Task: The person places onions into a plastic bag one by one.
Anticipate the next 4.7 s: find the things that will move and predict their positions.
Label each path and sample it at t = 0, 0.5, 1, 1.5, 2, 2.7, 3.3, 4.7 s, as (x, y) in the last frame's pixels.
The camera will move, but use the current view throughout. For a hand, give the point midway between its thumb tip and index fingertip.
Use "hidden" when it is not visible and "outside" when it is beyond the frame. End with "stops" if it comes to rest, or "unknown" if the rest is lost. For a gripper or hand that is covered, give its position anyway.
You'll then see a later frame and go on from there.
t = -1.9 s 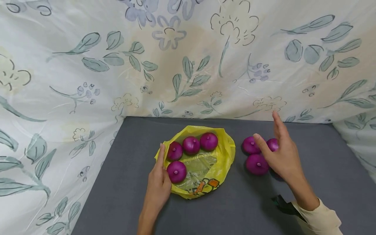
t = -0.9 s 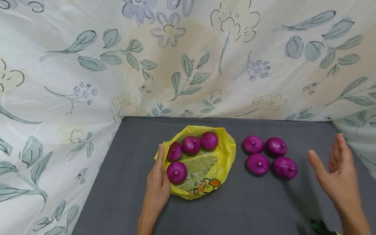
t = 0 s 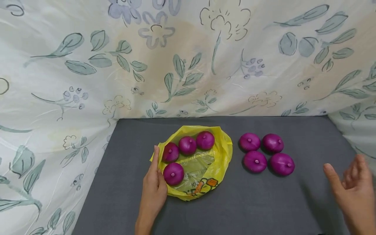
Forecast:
right hand: (349, 163) (319, 164) (298, 164) (291, 163) (288, 162) (287, 164) (289, 166) (290, 161)

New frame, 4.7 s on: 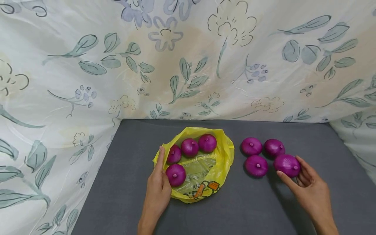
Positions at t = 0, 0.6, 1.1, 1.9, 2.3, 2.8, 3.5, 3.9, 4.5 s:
purple onion: (287, 165) (280, 164) (275, 163) (264, 157) (261, 158) (255, 157) (237, 154) (229, 154) (217, 157)
right hand: (291, 164) (283, 161) (278, 159) (266, 155) (263, 155) (257, 155) (239, 154) (231, 153) (219, 157)

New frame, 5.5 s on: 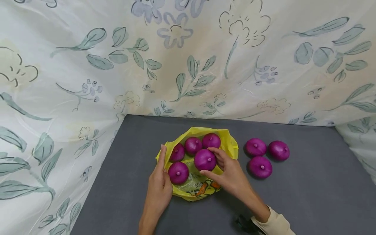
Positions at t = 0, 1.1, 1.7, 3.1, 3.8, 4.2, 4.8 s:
purple onion: (205, 161) (200, 164) stops
right hand: (205, 161) (200, 164) (198, 164) (206, 159) (231, 141) (255, 132) (284, 130)

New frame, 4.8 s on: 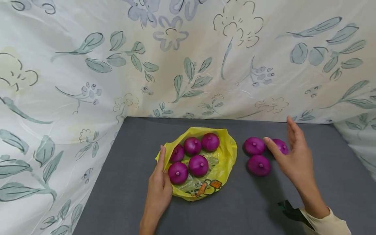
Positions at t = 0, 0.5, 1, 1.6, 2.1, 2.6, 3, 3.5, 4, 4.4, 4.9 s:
right hand: (280, 130) (306, 132) (315, 140) (311, 147) (296, 148) (286, 148) (281, 147) (280, 148) (286, 145) (287, 142) (281, 140)

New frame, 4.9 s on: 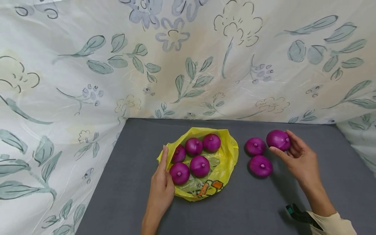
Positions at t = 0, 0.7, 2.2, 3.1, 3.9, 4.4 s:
purple onion: (278, 140) (270, 144) (246, 145) (232, 144) (222, 151) (219, 153)
right hand: (283, 139) (275, 142) (247, 144) (233, 144) (222, 151) (218, 155)

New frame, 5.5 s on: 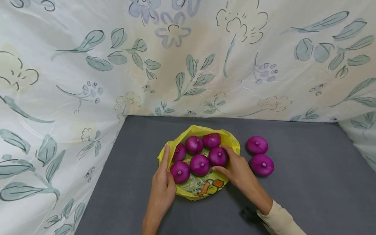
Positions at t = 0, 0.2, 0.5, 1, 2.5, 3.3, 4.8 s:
right hand: (219, 158) (219, 157) (222, 153) (236, 145) (317, 148) (292, 164) (264, 160)

